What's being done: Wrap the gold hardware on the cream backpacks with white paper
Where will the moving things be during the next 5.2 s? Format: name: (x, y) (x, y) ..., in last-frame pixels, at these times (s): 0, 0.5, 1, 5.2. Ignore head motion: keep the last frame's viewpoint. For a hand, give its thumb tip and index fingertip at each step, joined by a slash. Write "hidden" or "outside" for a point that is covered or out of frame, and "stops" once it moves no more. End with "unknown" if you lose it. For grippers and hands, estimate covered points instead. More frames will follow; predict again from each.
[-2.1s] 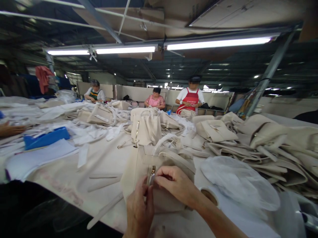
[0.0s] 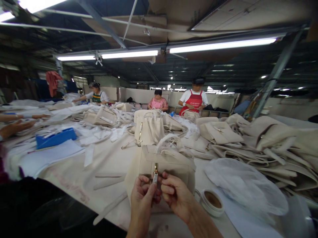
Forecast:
left hand: (156, 182)/(148, 184) (157, 186)/(158, 185) (157, 183)/(150, 187) unknown
right hand: (163, 183)/(164, 175) (159, 174)/(162, 178) (159, 175)/(155, 181) (190, 224)/(191, 229)

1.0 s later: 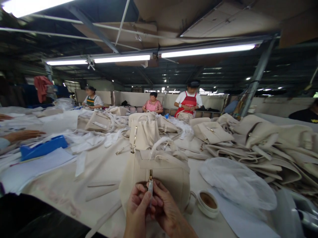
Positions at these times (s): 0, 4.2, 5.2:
cream backpack with gold zipper pull: (156, 180) hidden (162, 141)
right hand: (154, 180)/(150, 186) (187, 228)/(189, 233) (197, 235)/(189, 233)

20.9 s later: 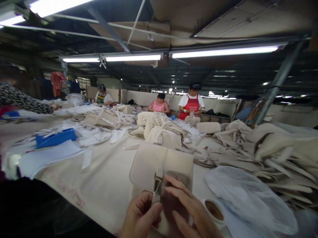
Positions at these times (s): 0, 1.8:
cream backpack with flap and gold clasp: (161, 187) (164, 181)
left hand: (164, 204)/(159, 212) (163, 176)/(162, 180)
right hand: (175, 205)/(166, 189) (188, 202)/(177, 193)

